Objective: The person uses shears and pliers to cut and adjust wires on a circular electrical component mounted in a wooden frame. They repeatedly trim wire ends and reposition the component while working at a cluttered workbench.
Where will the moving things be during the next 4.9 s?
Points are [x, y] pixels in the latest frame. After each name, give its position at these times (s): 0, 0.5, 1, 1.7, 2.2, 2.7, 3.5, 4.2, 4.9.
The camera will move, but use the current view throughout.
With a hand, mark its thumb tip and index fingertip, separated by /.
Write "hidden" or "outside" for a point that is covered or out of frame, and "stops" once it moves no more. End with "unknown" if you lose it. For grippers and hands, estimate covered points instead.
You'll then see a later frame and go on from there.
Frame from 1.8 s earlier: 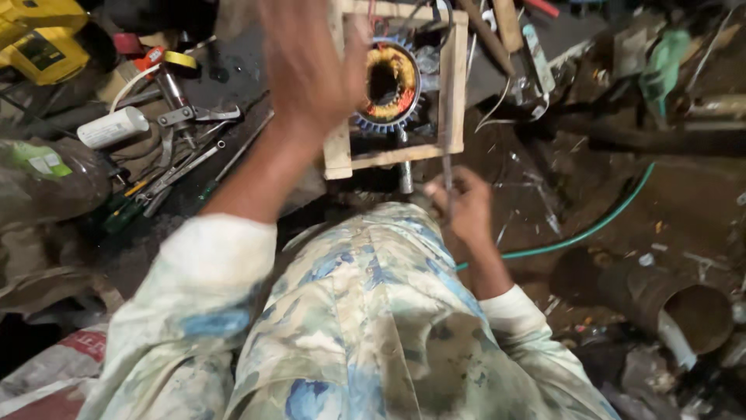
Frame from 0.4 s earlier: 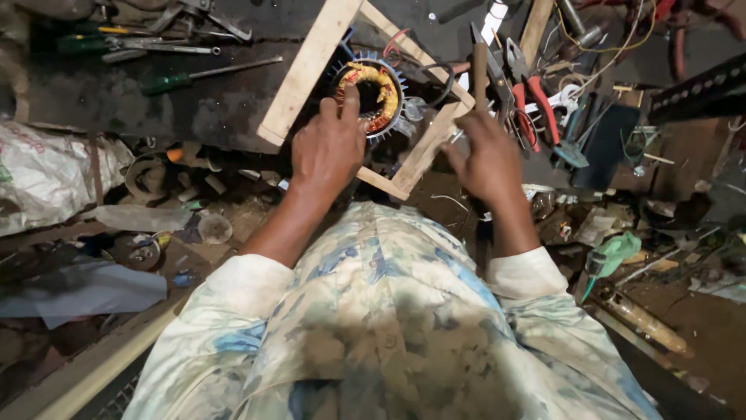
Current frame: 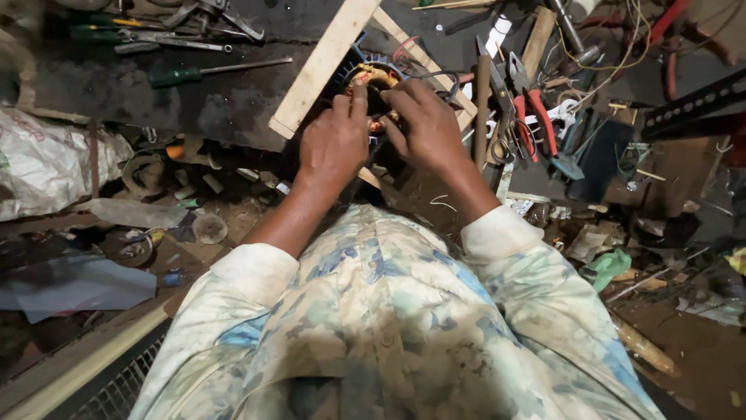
left hand: [360, 119]/[356, 80] [355, 119]/[362, 85] [354, 130]/[362, 97] [362, 130]/[347, 91] [357, 119]/[349, 81] [352, 119]/[343, 83] [355, 129]/[345, 88] [365, 127]/[350, 83] [368, 134]/[361, 97]
right hand: [385, 120]/[386, 95] [382, 100]/[381, 83] [379, 101]/[375, 82] [365, 97]/[362, 84] [372, 95]/[372, 84] [363, 105]/[350, 76] [365, 99]/[358, 83] [371, 96]/[363, 87] [370, 91]/[373, 78]

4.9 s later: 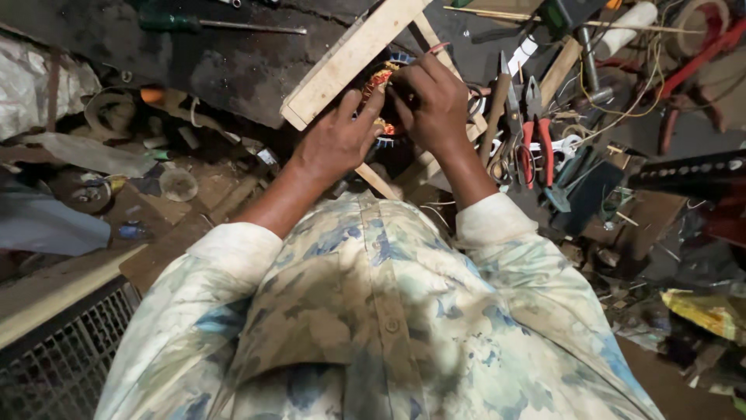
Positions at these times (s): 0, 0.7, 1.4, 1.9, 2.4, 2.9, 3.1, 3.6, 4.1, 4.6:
motor stator in wooden frame: [387, 98] [387, 105] [393, 102] [379, 111] [364, 112] [362, 107] [361, 107] [362, 104] [365, 110] [380, 104]
large metal shears: [512, 107] [512, 107] [507, 135] [458, 195] [348, 228] [316, 201] [329, 210] [328, 196] [331, 196] [444, 195]
left hand: [379, 131]/[380, 93] [369, 128]/[376, 93] [359, 150]/[372, 127] [381, 101]/[380, 90] [374, 109]/[377, 99] [389, 95]/[390, 88] [365, 79]/[421, 119] [346, 88]/[435, 92] [408, 94]/[419, 91] [353, 185]/[365, 121]
right hand: [392, 90]/[400, 78] [504, 131]/[517, 123] [492, 160]/[514, 156] [403, 247]/[411, 237] [300, 268]/[307, 259] [284, 259]/[281, 249] [292, 258]/[292, 251] [304, 246]/[307, 248] [311, 252]/[309, 251] [423, 254]/[417, 249]

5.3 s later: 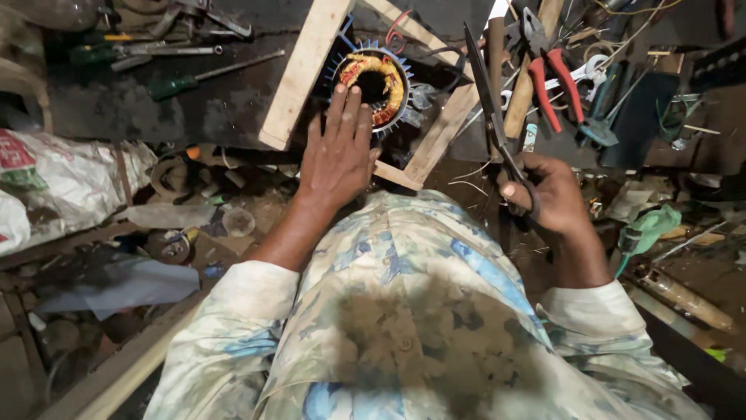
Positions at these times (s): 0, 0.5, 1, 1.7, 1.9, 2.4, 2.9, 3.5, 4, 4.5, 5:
large metal shears: [495, 128] [485, 132] [492, 131] [486, 123] [482, 125] [474, 122] [457, 120] [473, 97] [469, 78] [497, 74] [533, 41]
left hand: [375, 155]/[362, 108] [347, 87]/[346, 90] [351, 96]/[354, 86] [374, 123]/[355, 80] [376, 126]/[356, 82] [376, 128]/[356, 82] [378, 123]/[363, 82] [390, 119]/[371, 80] [388, 115]/[372, 76] [384, 109]/[370, 77] [338, 14]/outside
right hand: [501, 192]/[504, 183] [491, 196]/[497, 186] [500, 194]/[505, 185] [497, 188]/[501, 178] [492, 190]/[498, 182] [487, 193]/[492, 186] [491, 179]/[496, 153] [504, 143]/[517, 117] [513, 112]/[522, 101] [550, 117]/[562, 98] [529, 89]/[541, 77]

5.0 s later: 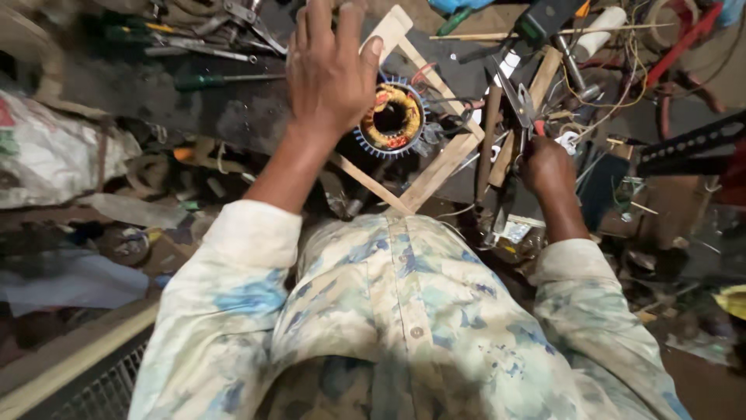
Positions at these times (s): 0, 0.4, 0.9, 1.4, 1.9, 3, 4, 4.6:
left hand: [378, 48]/[362, 16] [383, 38]/[363, 30] [393, 37]/[374, 21] [390, 39]/[372, 20] [390, 41]/[374, 32] unknown
right hand: [513, 148]/[524, 141] [389, 131]/[389, 105] [384, 115]/[379, 104] [396, 108]/[406, 93] [386, 103]/[408, 91] [380, 115]/[383, 116] [389, 124]/[387, 104] [380, 110]/[386, 107]

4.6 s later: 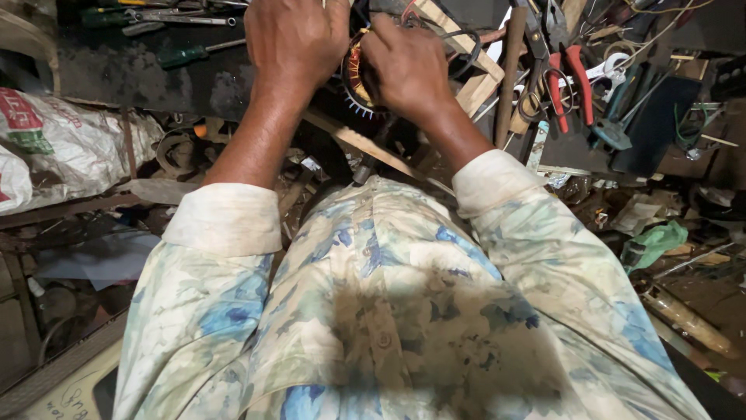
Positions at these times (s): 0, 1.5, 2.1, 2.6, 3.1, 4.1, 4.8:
red-handled pliers: [563, 58] [578, 47] [456, 104] [423, 94] [428, 94] [525, 90] [585, 76]
left hand: outside/[317, 1] [386, 108]/[363, 52] [386, 128]/[374, 85] [393, 116]/[380, 79] [396, 117]/[382, 80] [383, 104]/[363, 50] [380, 106]/[367, 56]
right hand: [365, 58]/[371, 52] [582, 80]/[614, 58] [497, 171]/[462, 137] [487, 152]/[444, 139] [486, 153]/[465, 137] [555, 165]/[528, 141] [571, 136]/[566, 95]

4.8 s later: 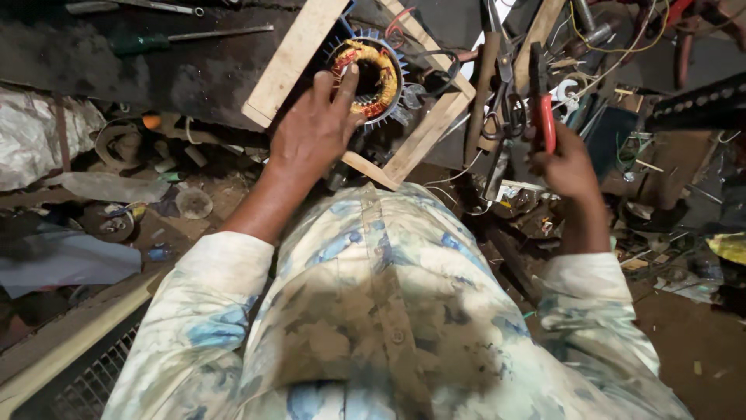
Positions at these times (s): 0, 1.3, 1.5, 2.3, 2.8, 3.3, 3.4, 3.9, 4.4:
motor stator in wooden frame: [364, 79] [363, 74] [362, 74] [359, 74] [359, 72] [357, 76] [348, 75] [321, 69] [327, 71]
left hand: [360, 119]/[350, 70] [356, 128]/[343, 71] [353, 133]/[339, 80] [346, 126]/[339, 76] [355, 99]/[338, 51] [346, 147]/[340, 113] [336, 151]/[328, 119] [306, 47]/outside [296, 53]/[295, 11]
right hand: [530, 157]/[527, 120] [389, 116]/[374, 73] [361, 101]/[348, 57] [355, 104]/[348, 68] [370, 99]/[366, 81] [345, 64]/[346, 44] [339, 71]/[344, 52] [328, 74]/[328, 50] [340, 66]/[354, 64]

